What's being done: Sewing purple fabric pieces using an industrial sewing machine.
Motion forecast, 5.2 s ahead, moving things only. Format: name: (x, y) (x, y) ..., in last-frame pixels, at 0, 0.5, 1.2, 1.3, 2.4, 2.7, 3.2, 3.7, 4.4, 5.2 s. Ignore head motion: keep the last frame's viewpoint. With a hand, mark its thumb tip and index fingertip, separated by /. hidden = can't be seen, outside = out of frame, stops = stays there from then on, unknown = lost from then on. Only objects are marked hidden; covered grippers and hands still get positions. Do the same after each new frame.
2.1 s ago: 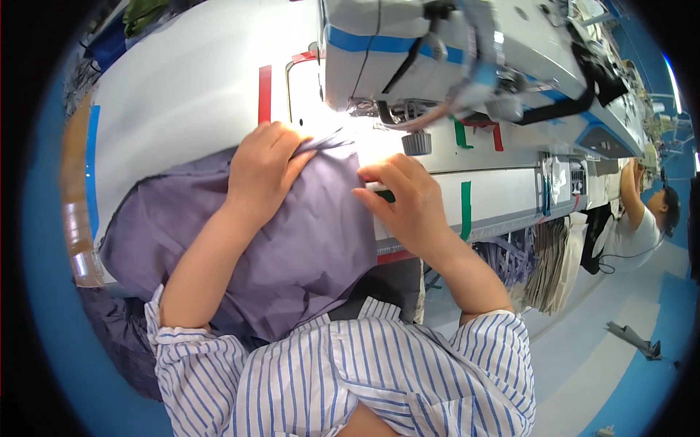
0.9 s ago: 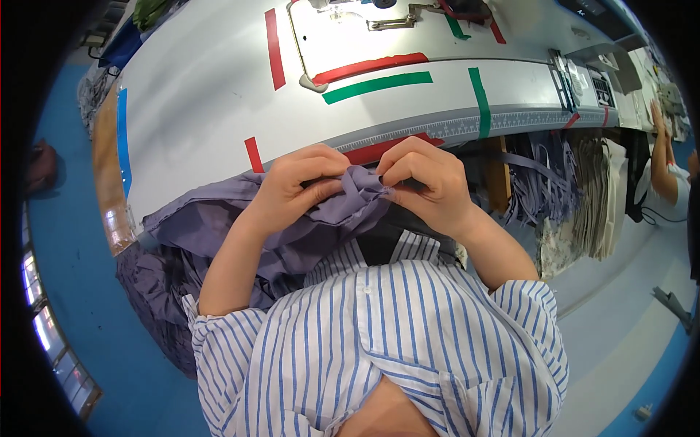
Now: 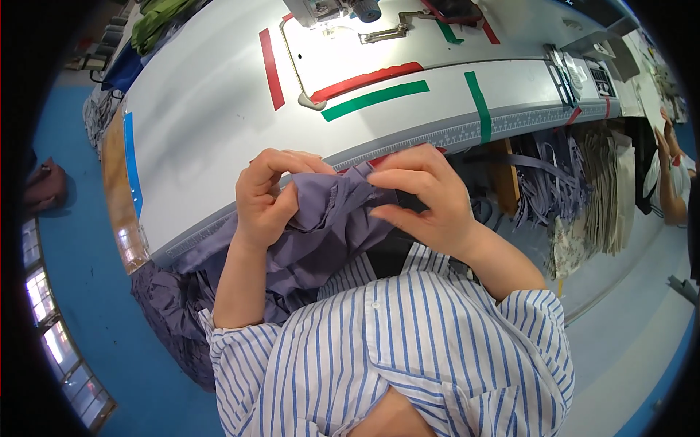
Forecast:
purple fabric piece: (312, 229) (310, 237) (316, 215) (317, 216) (321, 240) (324, 234) (275, 184) (282, 134) (317, 161) (296, 164)
left hand: (293, 185)/(306, 174) (301, 189)/(297, 181) (355, 253)/(373, 235) (365, 248)/(384, 227) (333, 182)/(340, 163) (335, 186)/(347, 155) (264, 169)/(284, 155) (284, 76)/(270, 67) (313, 97)/(306, 56) (330, 94)/(345, 66)
right hand: (377, 211)/(379, 183) (358, 208)/(360, 193) (354, 186)/(359, 172) (351, 185)/(355, 170) (359, 198)/(345, 199) (352, 183)/(340, 193) (255, 115)/(216, 104) (352, 106)/(338, 66) (363, 94)/(357, 85) (385, 84)/(378, 74)

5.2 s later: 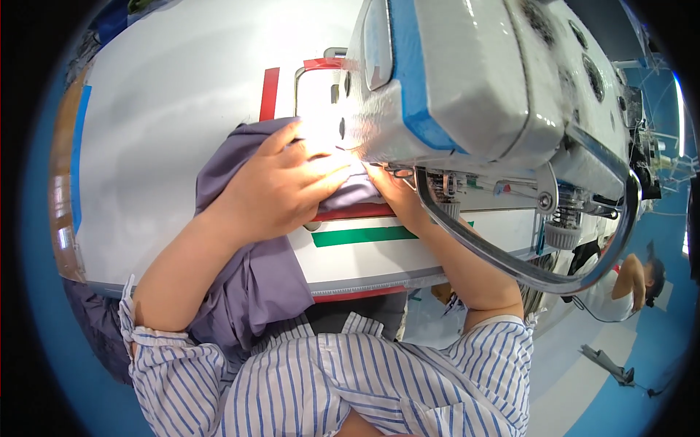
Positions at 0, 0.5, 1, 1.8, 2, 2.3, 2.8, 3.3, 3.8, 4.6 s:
purple fabric piece: (257, 257) (252, 249) (252, 270) (261, 272) (262, 272) (256, 264) (253, 262) (252, 263) (255, 264) (256, 283)
left hand: (314, 198)/(343, 173) (306, 177)/(340, 156) (321, 224)/(327, 213) (325, 211)/(348, 190) (320, 209)/(343, 186) (310, 200)/(337, 174) (306, 192)/(329, 169) (306, 195)/(333, 167) (308, 190)/(339, 163) (322, 222)/(313, 185)
right hand: (369, 176)/(366, 161) (375, 169)/(369, 155) (389, 184)/(370, 165) (386, 192)/(371, 182) (375, 196)/(361, 183) (371, 186)/(358, 168) (377, 192)/(364, 174) (380, 198)/(366, 181) (391, 192)/(378, 174) (376, 187)/(364, 167)

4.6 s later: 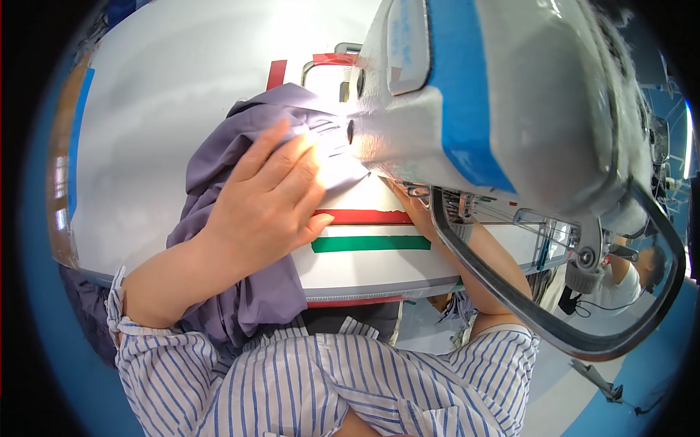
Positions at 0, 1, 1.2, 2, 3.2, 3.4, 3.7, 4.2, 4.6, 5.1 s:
purple fabric piece: (257, 279) (258, 266) (259, 266) (257, 257) (258, 253) (259, 251) (258, 253) (279, 205) (329, 230) (337, 267)
left hand: (333, 219)/(328, 179) (338, 203)/(363, 163) (337, 202)/(361, 163) (331, 188)/(356, 154) (331, 190)/(354, 152) (332, 188)/(357, 150) (333, 184)/(356, 149) (331, 259)/(340, 245) (285, 261)/(283, 240) (226, 272)/(226, 259)
right hand: (386, 188)/(375, 166) (402, 183)/(394, 161) (405, 183)/(397, 161) (406, 175)/(400, 158) (422, 141)/(421, 127) (426, 135)/(425, 122) (430, 135)/(431, 123) (370, 269)/(368, 219) (394, 216)/(394, 212) (417, 280)/(410, 245)

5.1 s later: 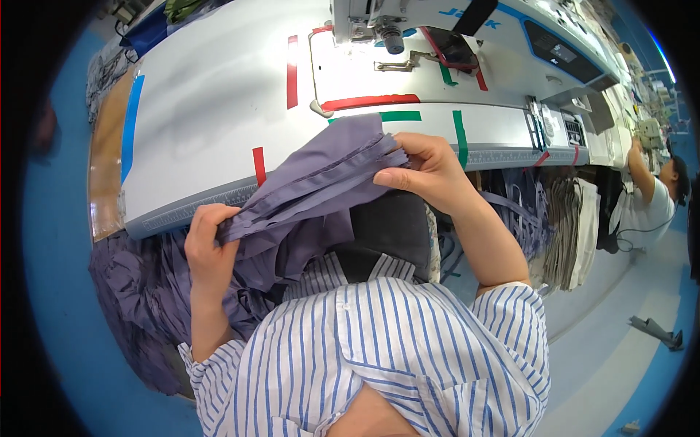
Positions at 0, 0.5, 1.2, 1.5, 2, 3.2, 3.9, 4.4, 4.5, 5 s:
purple fabric piece: (312, 197) (315, 210) (333, 259) (342, 252) (346, 247) (278, 241) (281, 196) (293, 192) (292, 190) (293, 203)
left hand: (235, 229)/(230, 212) (252, 251)/(245, 220) (353, 240)/(355, 228) (353, 238)/(358, 229) (353, 239)/(350, 218) (75, 259)/(71, 249) (339, 115)/(360, 109) (356, 142)/(382, 127) (362, 129)/(390, 123) (346, 151)/(355, 155)
right hand: (373, 186)/(366, 163) (369, 193)/(361, 177) (375, 245)/(373, 223) (376, 247)/(376, 234) (373, 235)/(386, 226) (441, 186)/(436, 175) (345, 151)/(363, 144) (356, 181)/(369, 168) (360, 180)/(366, 169) (359, 189)/(364, 177)

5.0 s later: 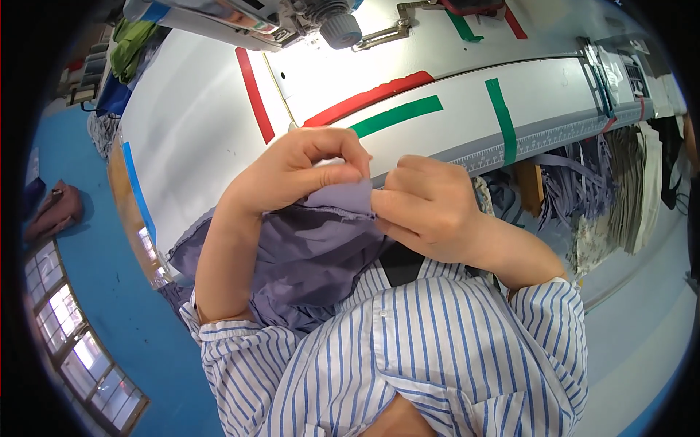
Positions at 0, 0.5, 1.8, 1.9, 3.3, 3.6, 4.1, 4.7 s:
purple fabric piece: (306, 251) (306, 254) (305, 261) (304, 257) (306, 199) (317, 194) (312, 197) (299, 210)
left hand: (353, 174)/(366, 172) (346, 150)/(344, 133) (266, 215)/(257, 212) (244, 213)/(238, 211) (333, 89)/(322, 90) (331, 83)/(312, 97) (306, 84)/(304, 78) (328, 132)/(323, 95)
right hand: (377, 215)/(377, 207) (361, 226)/(389, 216) (347, 274)/(350, 258) (349, 280)/(353, 266) (360, 87)/(365, 80) (374, 87)/(376, 84) (376, 88)/(376, 82) (364, 71)/(360, 62)

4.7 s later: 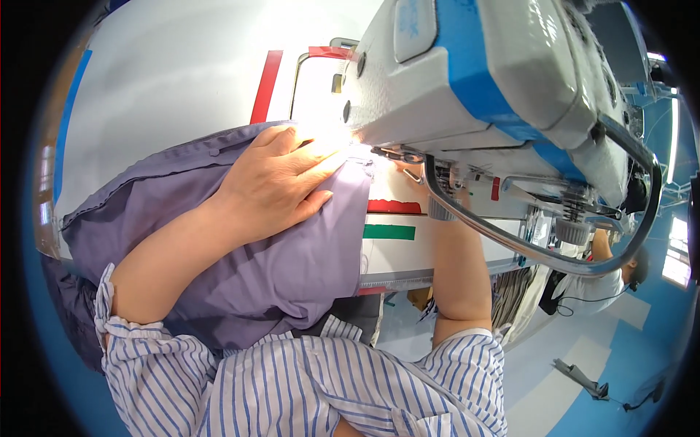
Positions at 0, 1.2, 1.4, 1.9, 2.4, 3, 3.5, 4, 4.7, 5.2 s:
purple fabric piece: (257, 257) (258, 247) (257, 249) (243, 232) (234, 262) (235, 272) (203, 260) (180, 285) (173, 274) (172, 289)
left hand: (320, 190)/(343, 157) (319, 186)/(343, 151) (318, 184)/(339, 153) (196, 277)/(177, 225) (156, 165)/(152, 122) (135, 167)/(134, 131) (209, 331)/(196, 310) (92, 366)/(91, 362) (110, 383)/(98, 371) (125, 422)/(111, 413)
right hand: (374, 148)/(373, 136) (371, 171)/(363, 148) (371, 173)/(365, 153) (359, 324)/(362, 298) (290, 396)/(269, 360) (321, 381)/(316, 375) (267, 315)/(255, 279) (278, 332)/(267, 306) (154, 325)/(144, 289) (248, 298)/(227, 276)

